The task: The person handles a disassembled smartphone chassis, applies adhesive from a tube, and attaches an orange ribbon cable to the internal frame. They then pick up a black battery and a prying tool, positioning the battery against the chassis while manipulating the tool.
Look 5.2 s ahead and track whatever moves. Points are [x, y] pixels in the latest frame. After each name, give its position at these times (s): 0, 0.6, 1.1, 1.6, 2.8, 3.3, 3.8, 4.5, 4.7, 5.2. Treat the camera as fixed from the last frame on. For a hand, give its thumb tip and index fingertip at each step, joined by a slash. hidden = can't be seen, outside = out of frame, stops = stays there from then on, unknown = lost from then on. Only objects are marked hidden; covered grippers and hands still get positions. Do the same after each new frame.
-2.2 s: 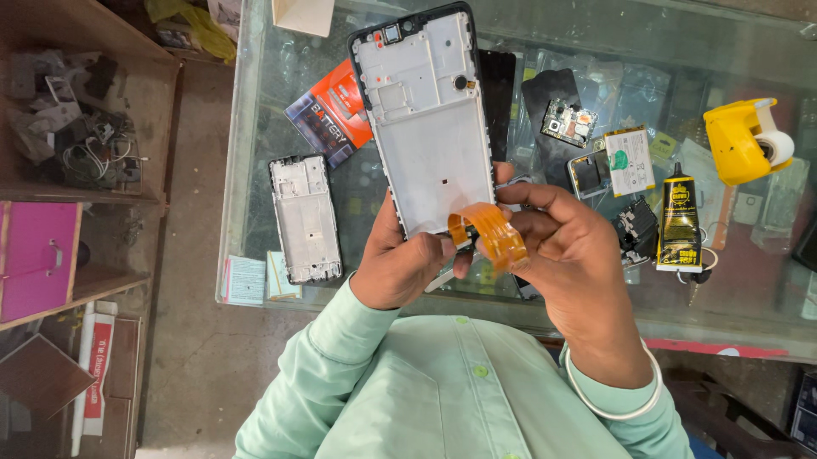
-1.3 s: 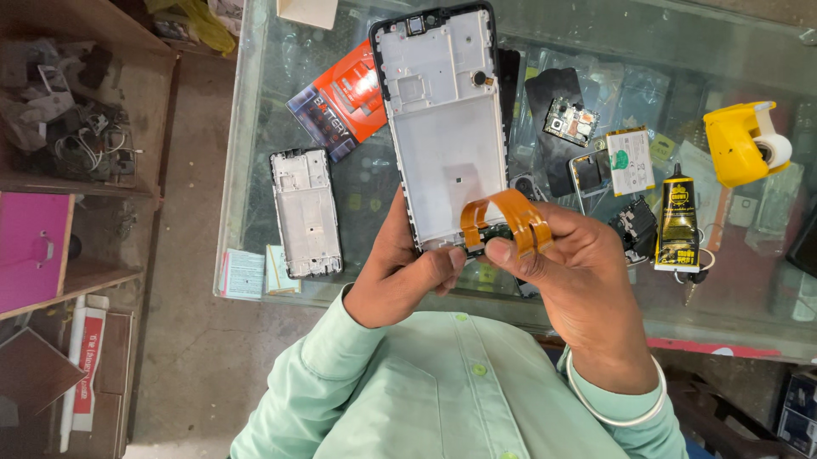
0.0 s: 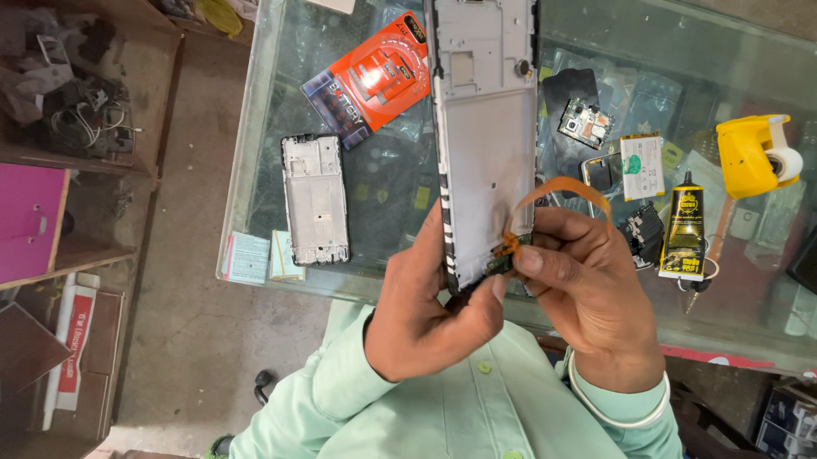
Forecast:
phone chassis with black rim: [488, 128] [514, 131] [514, 151] [467, 165] [497, 130] [475, 130] [446, 145] [455, 123] [442, 127] [439, 126]
orange ribbon cable with small circuit board: [555, 191] [571, 243] [570, 268] [534, 221] [561, 170] [552, 191] [524, 268] [529, 203] [494, 226] [492, 247]
left hand: [493, 285]/[469, 175] [480, 307]/[466, 205] [460, 340]/[461, 223] [408, 166]/[464, 118] [440, 116]/[490, 75] [406, 121]/[508, 116] [359, 157]/[490, 126] [465, 241]/[502, 171] [476, 269]/[506, 194] [484, 265]/[495, 208]
right hand: [530, 256]/[518, 216] [540, 279]/[531, 230] [511, 314]/[523, 232] [502, 308]/[492, 236] [519, 254]/[510, 201] [551, 247]/[523, 194] [556, 266]/[527, 241] [541, 245]/[531, 216] [530, 257]/[534, 220] [529, 276]/[542, 228]

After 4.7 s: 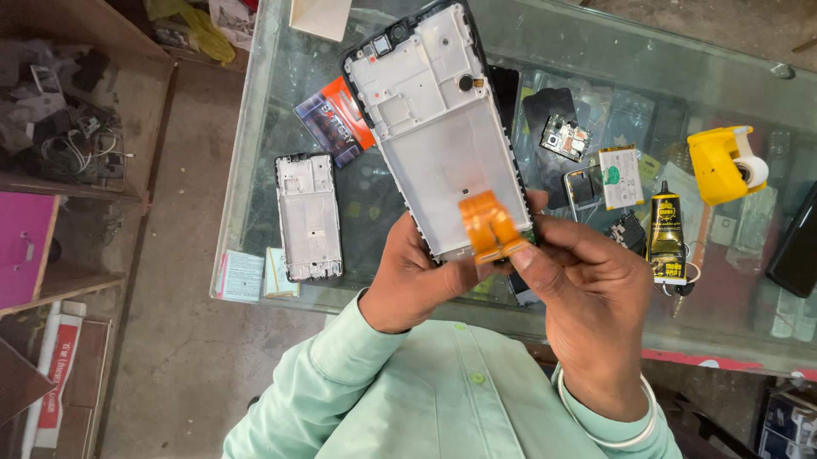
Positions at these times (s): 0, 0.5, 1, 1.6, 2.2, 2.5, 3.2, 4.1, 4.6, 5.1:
phone chassis with black rim: [437, 134] [433, 133] [422, 141] [435, 137] [426, 145] [380, 132] [378, 146] [428, 149] [441, 144] [452, 140]
orange ribbon cable with small circuit board: [489, 227] [488, 247] [497, 259] [480, 211] [459, 204] [410, 175] [405, 188] [450, 200] [470, 209] [496, 220]
thin black antenna cable: hidden hidden hidden hidden [527, 215] [527, 215] [536, 228] [635, 147] [633, 233] [655, 246]
left hand: [474, 267]/[499, 195] [481, 264]/[489, 209] [491, 260]/[482, 212] [471, 252]/[478, 191] [461, 236]/[454, 185] [418, 207]/[404, 159] [415, 226]/[399, 169] [455, 240]/[448, 170] [471, 263]/[462, 173] [488, 277]/[481, 179]
right hand: [525, 255]/[526, 221] [525, 272]/[535, 227] [525, 277]/[540, 225] [508, 241]/[498, 223] [495, 247]/[481, 227] [610, 217]/[595, 203] [528, 244]/[537, 234] [602, 230]/[597, 203] [575, 253]/[557, 240] [559, 261]/[550, 245]

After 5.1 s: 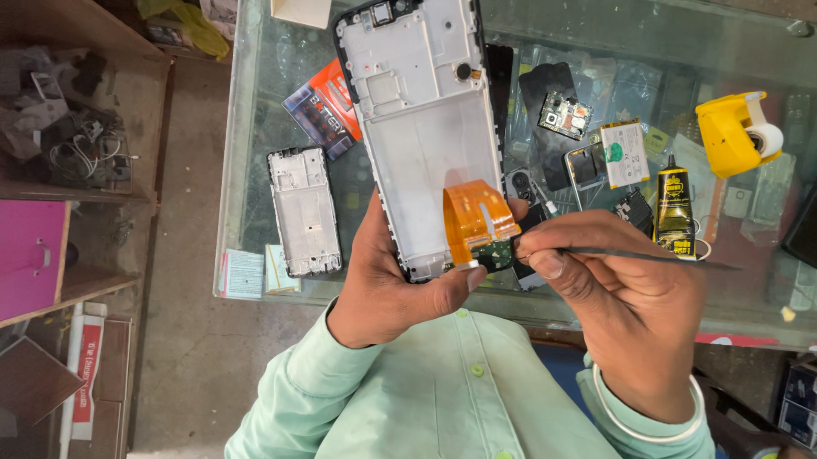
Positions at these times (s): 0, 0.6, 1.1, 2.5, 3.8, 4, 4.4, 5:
phone chassis with black rim: [424, 134] [436, 127] [450, 132] [454, 139] [447, 136] [445, 136] [435, 134] [435, 133]
thin black antenna cable: [625, 254] [573, 294] [549, 272] [561, 286] [544, 255] [541, 257] [537, 271] [518, 197]
left hand: [468, 278]/[458, 175] [464, 273]/[449, 185] [456, 271]/[454, 197] [455, 274]/[455, 202] [454, 263]/[448, 200] [453, 264]/[444, 200] [450, 262]/[440, 198] [455, 265]/[435, 202]
right hand: [544, 256]/[535, 240] [517, 255]/[516, 228] [510, 254]/[508, 225] [513, 261]/[513, 232] [493, 245]/[499, 218] [494, 245]/[502, 217] [486, 260]/[502, 216] [483, 252]/[488, 210]

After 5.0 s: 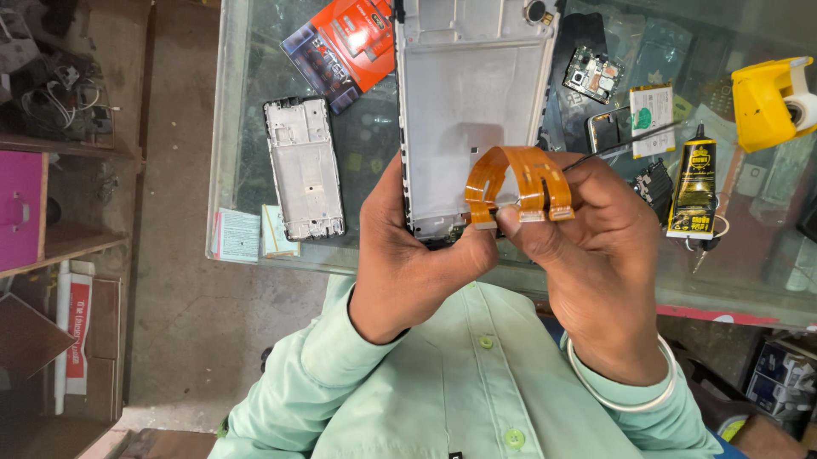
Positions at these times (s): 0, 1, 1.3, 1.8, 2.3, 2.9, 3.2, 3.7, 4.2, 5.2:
phone chassis with black rim: [472, 79] [469, 82] [459, 79] [455, 79] [458, 82] [474, 86] [471, 84] [486, 101] [486, 99] [473, 54]
orange ribbon cable with small circuit board: [517, 176] [504, 173] [498, 168] [490, 158] [495, 166] [513, 160] [511, 177] [535, 200] [528, 197] [501, 128]
thin black antenna cable: [613, 148] [628, 260] [605, 273] [628, 242] [624, 262] [588, 176] [571, 136] [529, 128] [550, 123] [612, 116]
left hand: [485, 234]/[465, 162] [496, 230]/[473, 168] [498, 223]/[471, 155] [500, 222]/[468, 157] [505, 230]/[473, 159] [515, 240]/[480, 171] [516, 239]/[478, 177] [529, 249]/[490, 180] [521, 238]/[491, 178] [523, 173]/[490, 119]
right hand: [519, 220]/[525, 173] [529, 225]/[541, 201] [528, 226]/[535, 205] [544, 230]/[556, 190] [540, 219]/[552, 196] [534, 213]/[561, 166] [538, 215]/[565, 164] [526, 207]/[595, 137] [532, 206]/[597, 115] [592, 171]/[537, 152]

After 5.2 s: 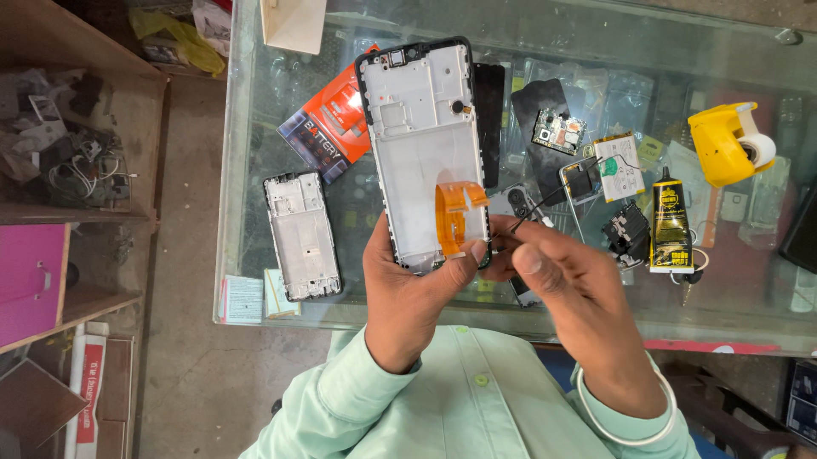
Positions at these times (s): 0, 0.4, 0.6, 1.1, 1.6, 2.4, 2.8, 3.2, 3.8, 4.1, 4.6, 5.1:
phone chassis with black rim: [428, 153] [434, 156] [443, 154] [423, 171] [424, 171] [429, 178] [429, 177] [436, 180] [432, 179] [431, 178] [438, 181] [443, 184]
orange ribbon cable with small circuit board: [458, 210] [474, 219] [497, 229] [477, 221] [478, 230] [500, 241] [497, 247] [503, 249] [495, 253] [496, 250] [498, 247] [505, 255]
thin black antenna cable: [549, 198] [557, 193] [561, 189] [553, 175] [544, 178] [549, 180] [539, 187] [542, 187] [540, 185] [541, 186] [545, 190] [549, 191]
left hand: [480, 249]/[449, 202] [479, 270]/[452, 205] [446, 271]/[451, 200] [428, 251]/[440, 208] [426, 252]/[442, 223] [425, 256]/[439, 228] [421, 257]/[435, 228] [428, 259]/[437, 240] [438, 263]/[440, 239] [439, 262]/[439, 242] [443, 263]/[445, 242] [448, 267]/[448, 247]
right hand: [535, 248]/[496, 224] [505, 260]/[495, 219] [510, 267]/[502, 229] [524, 263]/[525, 206] [538, 275]/[530, 234] [483, 272]/[476, 242] [480, 276]/[476, 249] [487, 275]/[478, 244] [485, 279]/[481, 251] [484, 278]/[479, 246] [489, 277]/[479, 245] [493, 281]/[484, 252]

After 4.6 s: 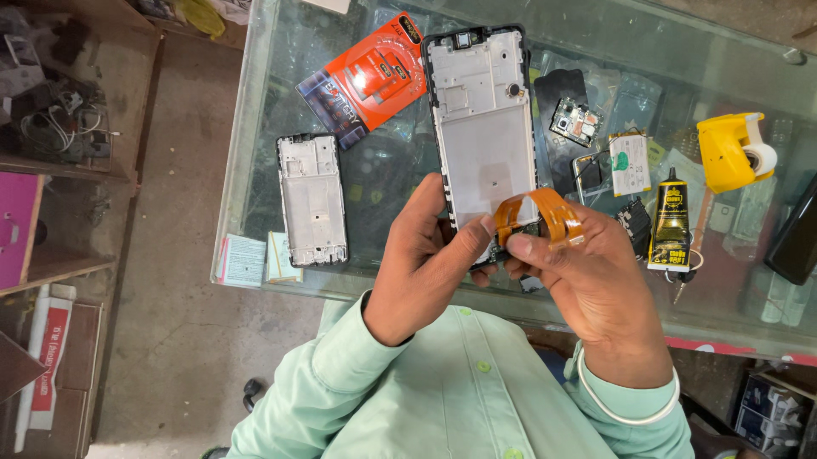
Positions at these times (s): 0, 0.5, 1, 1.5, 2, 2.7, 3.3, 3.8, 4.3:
phone chassis with black rim: [484, 140] [489, 144] [478, 134] [475, 137] [484, 129] [503, 126] [491, 127] stops
orange ribbon cable with small circuit board: [537, 212] [543, 220] [540, 207] [539, 209] [539, 209] [554, 204] [541, 223] [543, 218] [538, 227]
left hand: [486, 221]/[486, 202] [491, 224]/[490, 207] [485, 210]/[494, 195] [483, 212]/[490, 199] [496, 228]/[491, 204] [507, 256]/[507, 209] [499, 231]/[489, 191] [498, 235]/[491, 188] [490, 236]/[487, 186]
right hand: [523, 242]/[512, 212] [525, 247]/[516, 220] [524, 238]/[519, 205] [525, 236]/[512, 206] [528, 236]/[527, 209] [530, 239]/[530, 202] [526, 242]/[522, 218] stops

